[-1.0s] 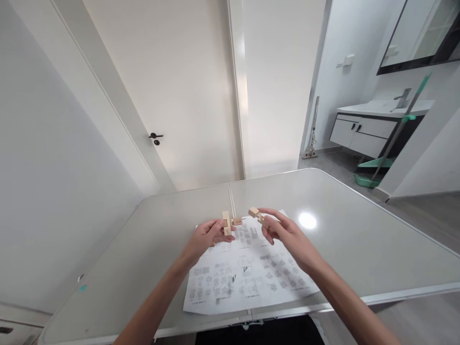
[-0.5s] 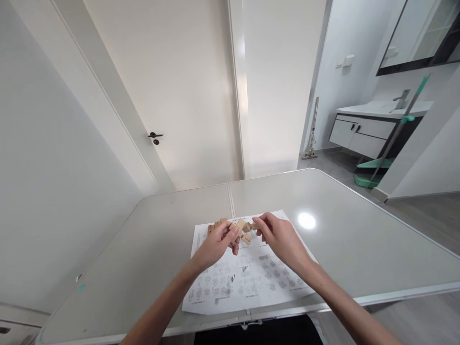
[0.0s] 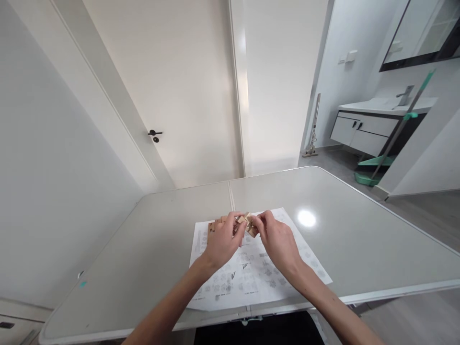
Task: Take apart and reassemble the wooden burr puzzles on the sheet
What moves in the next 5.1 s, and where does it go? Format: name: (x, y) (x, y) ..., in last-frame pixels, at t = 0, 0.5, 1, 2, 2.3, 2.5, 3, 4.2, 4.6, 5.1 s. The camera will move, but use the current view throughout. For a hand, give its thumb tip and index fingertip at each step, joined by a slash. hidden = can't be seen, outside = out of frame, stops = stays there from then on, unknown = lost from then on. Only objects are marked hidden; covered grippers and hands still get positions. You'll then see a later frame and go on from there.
light wooden block burr puzzle: (247, 224) (249, 223) (252, 222) (248, 239) (252, 228) (272, 217) (278, 213) stops
brown slotted-plank burr puzzle: (213, 228) (213, 228) (213, 228) (213, 228) (213, 228) (213, 228) (215, 229) (217, 242) (215, 241) (201, 245)
left hand: (246, 222)/(246, 218) (258, 238)/(249, 210) (255, 234)/(253, 212) (246, 249)/(257, 228) (242, 252)/(240, 212) (220, 246)/(213, 220) (227, 243)/(221, 217) (222, 242)/(214, 246) (214, 234)/(213, 246) (220, 238)/(213, 254)
right hand: (254, 216)/(259, 228) (256, 215)/(260, 226) (254, 221)/(257, 229) (254, 230)/(254, 240) (261, 224)/(260, 230) (276, 214)/(279, 218) (282, 210)/(286, 215) (233, 253)/(232, 234) (234, 253)/(236, 226) (232, 259)/(235, 221)

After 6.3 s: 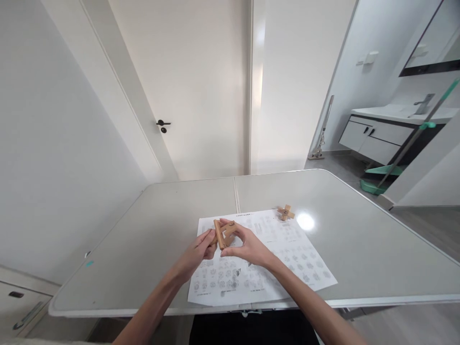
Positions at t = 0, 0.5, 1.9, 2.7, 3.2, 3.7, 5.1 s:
brown slotted-plank burr puzzle: (220, 236) (210, 228) (226, 227) (240, 234) (237, 236) (267, 216) (267, 217)
left hand: (217, 230)/(213, 245) (209, 233)/(214, 236) (227, 233)/(230, 242) (236, 242)/(244, 251) (238, 248)/(239, 262) (200, 243)/(202, 243) (200, 265)/(200, 258)
right hand: (220, 254)/(218, 228) (225, 241)/(229, 226) (241, 241)/(242, 219) (240, 249)/(242, 223) (236, 245)/(239, 228) (260, 220)/(269, 211) (281, 258)/(280, 259)

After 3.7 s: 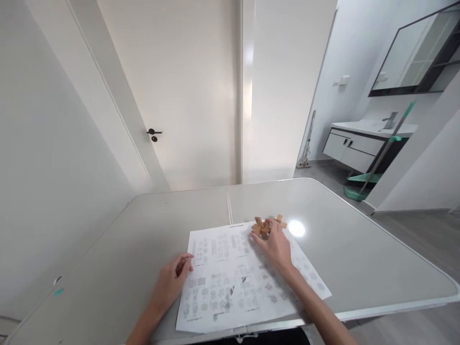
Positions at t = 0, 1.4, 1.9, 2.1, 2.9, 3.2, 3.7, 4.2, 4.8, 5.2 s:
left hand: (192, 260)/(194, 260) (192, 286)/(192, 278) stops
right hand: (255, 232)/(264, 222) (278, 272)/(276, 274) (277, 273)/(276, 275) (277, 273)/(275, 275) (280, 276)/(278, 277) (280, 275)/(278, 275) (280, 273)/(278, 276) (280, 274)/(278, 276) (282, 241)/(280, 233) (277, 220)/(275, 218)

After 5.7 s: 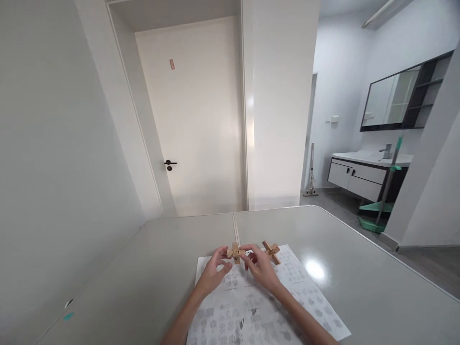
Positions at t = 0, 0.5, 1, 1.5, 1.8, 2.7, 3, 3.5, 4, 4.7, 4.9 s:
light wooden block burr puzzle: (236, 253) (231, 260) (232, 257) (230, 260) (232, 263) (232, 263) (231, 263) (232, 262) (235, 267) (235, 261) (235, 261)
left hand: (233, 262)/(231, 249) (238, 270)/(231, 251) (235, 263)/(235, 251) (236, 268)/(229, 251) (240, 273)/(234, 253) (238, 273)/(232, 251) (237, 271)/(231, 251) (239, 269)/(235, 254) (244, 280)/(239, 254) (242, 269)/(239, 261) (242, 270)/(239, 258)
right hand: (241, 254)/(240, 251) (237, 265)/(237, 261) (238, 260)/(235, 262) (241, 257)/(237, 258) (240, 261)/(239, 270) (239, 265)/(235, 269) (239, 262)/(237, 271) (238, 264)/(238, 272) (244, 256)/(249, 277) (244, 257)/(245, 270) (244, 257)/(244, 264)

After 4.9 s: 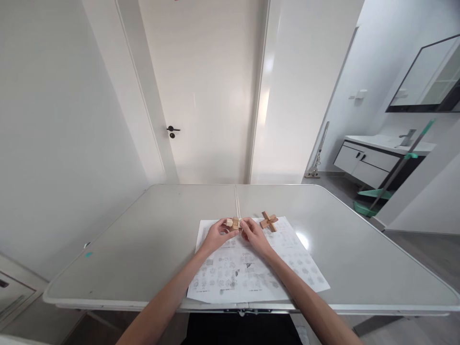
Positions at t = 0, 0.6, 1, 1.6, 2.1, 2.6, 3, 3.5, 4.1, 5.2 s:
light wooden block burr puzzle: (233, 224) (236, 221) (238, 220) (239, 221) (237, 220) (237, 221) (237, 222) (215, 223) (215, 224) (226, 229)
left hand: (239, 232)/(236, 222) (235, 226)/(231, 218) (231, 228)/(223, 217) (223, 227)/(219, 214) (236, 228)/(235, 231) (236, 228)/(234, 235) (214, 219)/(212, 226) (215, 228)/(210, 224) (221, 228)/(214, 214) (229, 236)/(227, 222)
right hand: (242, 221)/(240, 227) (246, 218)/(245, 224) (249, 217)/(248, 223) (249, 216)/(248, 222) (245, 220)/(243, 224) (241, 223)/(243, 223) (243, 228)/(244, 229) (244, 229)/(245, 230) (238, 231)/(240, 232) (233, 238)/(237, 236)

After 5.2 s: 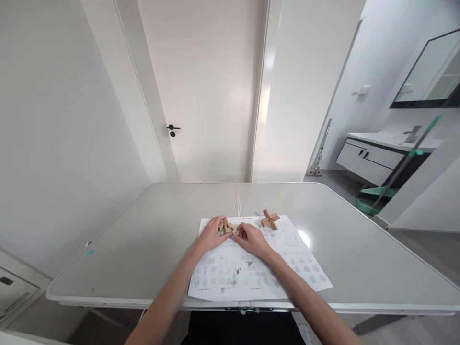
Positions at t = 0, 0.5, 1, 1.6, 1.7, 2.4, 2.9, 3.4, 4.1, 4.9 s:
light wooden block burr puzzle: (227, 227) (229, 228) (224, 229) (216, 223) (213, 222) (207, 221) stops
brown slotted-plank burr puzzle: (270, 220) (270, 220) (270, 220) (270, 220) (270, 220) (269, 220) (255, 219) (245, 228) (245, 231) (243, 232)
left hand: (230, 234)/(228, 220) (233, 239)/(229, 220) (233, 240)/(224, 225) (225, 227)/(215, 219) (222, 225)/(212, 218) (229, 226)/(227, 221) (231, 227)/(231, 224) (233, 227)/(238, 224) (236, 230)/(239, 230) (244, 245)/(240, 221)
right hand: (235, 236)/(238, 234) (236, 232)/(241, 235) (236, 234)/(232, 231) (241, 229)/(238, 225) (242, 229)/(239, 225) (276, 214)/(277, 214) (264, 216)/(263, 217) (255, 224)/(253, 227) (253, 227)/(251, 229) (252, 228)/(250, 230)

